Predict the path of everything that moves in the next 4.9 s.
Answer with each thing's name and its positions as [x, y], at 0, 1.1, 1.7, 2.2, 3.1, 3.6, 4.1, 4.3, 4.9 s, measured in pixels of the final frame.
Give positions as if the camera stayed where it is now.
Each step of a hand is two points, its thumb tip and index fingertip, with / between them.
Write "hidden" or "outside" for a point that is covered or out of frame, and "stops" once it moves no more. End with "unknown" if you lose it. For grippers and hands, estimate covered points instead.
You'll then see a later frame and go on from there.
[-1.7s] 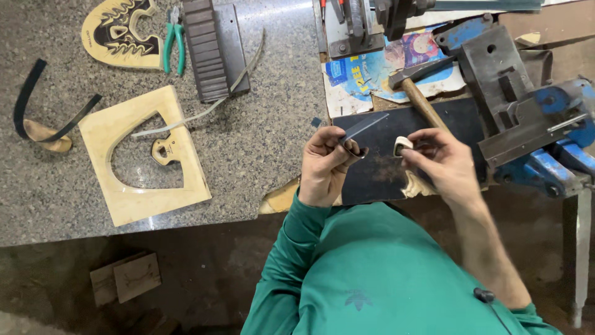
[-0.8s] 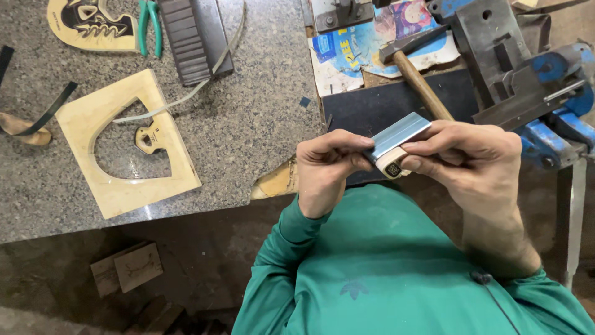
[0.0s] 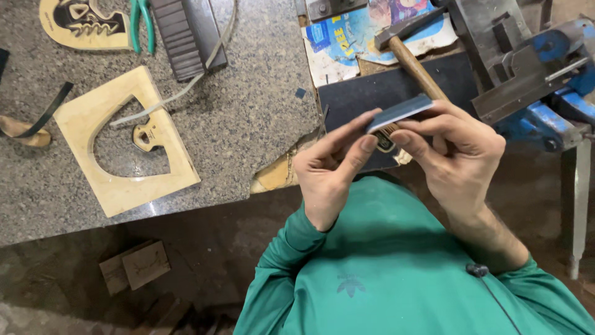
bent blue steel strip: [398, 114] [404, 132] [393, 132] [394, 132] [393, 152] [397, 160] [404, 167] [392, 151] [376, 141]
small wooden template block: [385, 139] [403, 153] [396, 146] [395, 146] [395, 166] [399, 172] [406, 180] [397, 164] [383, 149]
left hand: [369, 145]/[366, 116] [389, 156]/[385, 129] [380, 146]/[378, 126] [377, 145]/[382, 131] [379, 160]/[381, 154] [389, 164]/[389, 165] [397, 172]/[396, 173] [387, 158]/[389, 156] [373, 152]/[373, 146]
right hand: [395, 135]/[405, 118] [411, 139]/[405, 124] [411, 130]/[398, 127] [413, 134]/[398, 131] [413, 161]/[403, 152] [416, 160]/[404, 166] [419, 168]/[409, 173] [412, 152]/[401, 160] [398, 163]/[407, 133]

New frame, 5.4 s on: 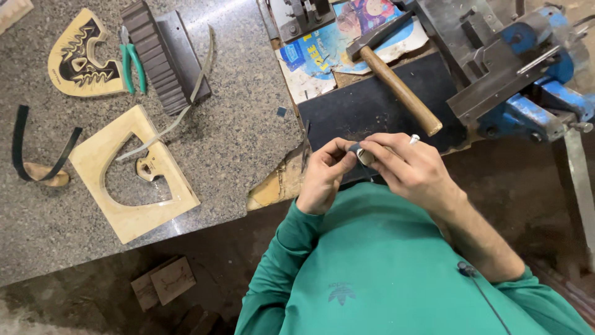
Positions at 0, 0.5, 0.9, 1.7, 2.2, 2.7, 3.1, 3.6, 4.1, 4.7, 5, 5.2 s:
bent blue steel strip: [355, 149] [356, 145] [360, 147] [353, 151] [376, 208] [379, 212] [369, 188] [364, 185] [360, 159] [364, 158] [362, 161] [367, 167]
small wooden template block: [364, 156] [360, 156] [359, 158] [359, 160] [378, 220] [380, 225] [368, 199] [361, 194] [363, 172] [365, 171] [365, 175] [368, 180]
left hand: [355, 155]/[356, 151] [354, 153]/[353, 151] [355, 151]/[355, 153] [347, 156]/[350, 154] [367, 213]/[367, 204] [369, 216]/[366, 213] [361, 187]/[364, 183] [362, 180]/[362, 177] [359, 168]/[354, 147] [360, 169]/[352, 147] [360, 171]/[351, 151] [361, 176]/[353, 156]
right hand: [373, 162]/[365, 144] [379, 161]/[362, 145] [383, 160]/[365, 147] [372, 167]/[364, 147] [389, 212]/[387, 207] [391, 208]/[391, 211] [383, 195]/[378, 192] [372, 196]/[371, 185] [371, 173]/[369, 164] [373, 174]/[372, 167] [374, 178]/[374, 173] [376, 184]/[376, 179]

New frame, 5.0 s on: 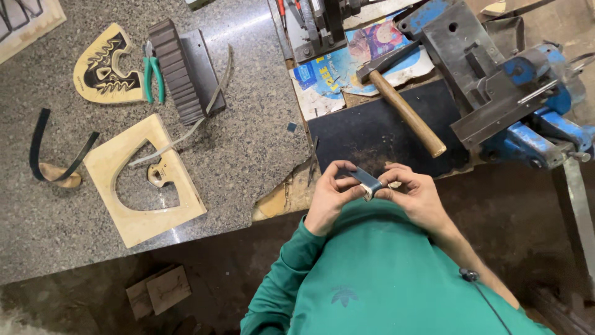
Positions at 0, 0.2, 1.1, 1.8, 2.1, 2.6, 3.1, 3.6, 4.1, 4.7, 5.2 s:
bent blue steel strip: [366, 179] [371, 185] [375, 171] [378, 177] [381, 174] [382, 173] [362, 171] [365, 159] [368, 157] [373, 161] [371, 163]
small wooden template block: [368, 193] [371, 198] [375, 185] [375, 191] [373, 185] [371, 180] [369, 171] [373, 168] [369, 167] [372, 172] [372, 174]
left hand: [363, 189]/[356, 169] [365, 194]/[358, 174] [379, 199]/[361, 158] [377, 203]/[371, 158] [371, 195]/[368, 170] [367, 186]/[368, 173] [367, 180]/[365, 170] [365, 177]/[363, 170] [361, 172]/[358, 169] [359, 175]/[356, 171] [358, 175]/[355, 173]
right hand: [377, 195]/[377, 191] [379, 201]/[379, 196] [388, 190]/[387, 183] [388, 185]/[377, 167] [388, 180]/[382, 174] [384, 183]/[380, 180] [383, 176]/[376, 173] [375, 181]/[373, 157] [371, 179]/[371, 157] [370, 185]/[374, 163] [369, 187]/[372, 163]

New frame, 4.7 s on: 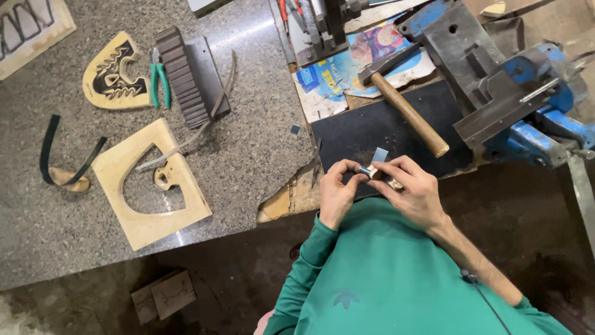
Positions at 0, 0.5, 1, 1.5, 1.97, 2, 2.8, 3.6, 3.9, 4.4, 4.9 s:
bent blue steel strip: [375, 162] [372, 163] [377, 168] [295, 146] [328, 149] [328, 149] [360, 153] [353, 169] [356, 169] [360, 157] [345, 144]
small wooden template block: [374, 172] [373, 174] [376, 180] [445, 172] [389, 172] [388, 171] [369, 169] [372, 169] [373, 172] [372, 172] [376, 153]
left hand: [361, 176]/[358, 172] [360, 176]/[357, 174] [365, 180]/[360, 177] [293, 157]/[290, 152] [337, 166]/[333, 160] [337, 166]/[333, 161] [351, 175]/[351, 160] [345, 172]/[337, 156] [353, 175]/[343, 157] [353, 170]/[349, 162] [337, 161]/[335, 157]
right hand: [372, 185]/[376, 163] [370, 187]/[373, 163] [373, 192]/[378, 167] [434, 177]/[445, 159] [391, 176]/[390, 162] [390, 177]/[390, 163] [372, 180]/[370, 158] [372, 176]/[371, 165] [364, 179]/[366, 168] [364, 178]/[366, 169] [375, 167]/[375, 143]

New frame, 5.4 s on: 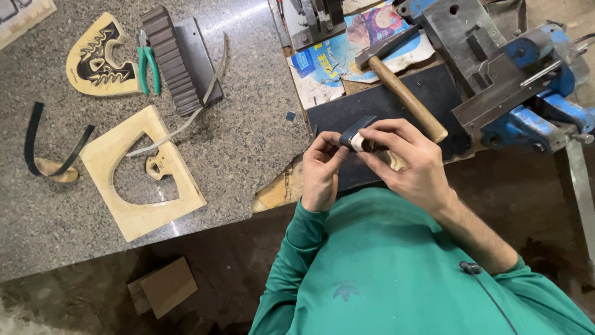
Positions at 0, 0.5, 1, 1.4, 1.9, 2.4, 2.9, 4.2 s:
bent blue steel strip: [356, 129] [354, 132] [348, 133] [361, 127] [371, 132] [376, 131] stops
small wooden template block: [361, 142] [359, 142] [360, 138] [364, 145] [371, 152] [373, 151] [373, 147] [374, 143]
left hand: [347, 149]/[343, 141] [345, 148]/[342, 139] [341, 145]/[341, 137] [348, 149]/[343, 140] [357, 154]/[349, 147] [353, 150]/[354, 144] [358, 152]/[359, 143] [362, 155]/[360, 131]
right hand: [362, 155]/[363, 131] [361, 159]/[363, 128] [362, 160]/[365, 123] [365, 162]/[367, 131] [368, 158]/[381, 142] [369, 156]/[383, 140] [370, 157]/[382, 140] [374, 157]/[390, 134]

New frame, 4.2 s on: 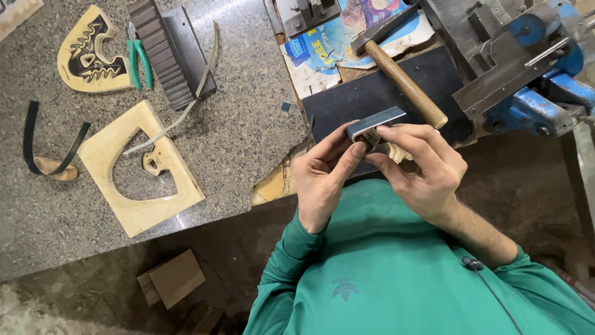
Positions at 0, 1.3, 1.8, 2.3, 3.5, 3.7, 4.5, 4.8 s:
bent blue steel strip: [374, 121] [348, 98] [428, 45] [452, 3] [451, 6] [447, 6] [442, 12] [432, 10]
small wooden template block: [368, 138] [374, 128] [365, 124] stops
long steel lever handle of the bender: [589, 177] [589, 177] [589, 177] [580, 196] [557, 193] [552, 188] [555, 192] [558, 193]
left hand: [358, 149]/[356, 124] [345, 117]/[343, 110] [407, 72]/[415, 59] [425, 24]/[437, 15] [422, 8]/[434, 8] [415, 8]/[431, 6] [414, 15]/[428, 14] [417, 15]/[426, 14]
right hand: [371, 151]/[386, 127] [375, 132]/[381, 121] [556, 200]/[585, 197] [548, 239]/[569, 247] [556, 247]/[568, 255] [551, 244]/[569, 253] [555, 240]/[572, 247] [560, 242]/[576, 241]

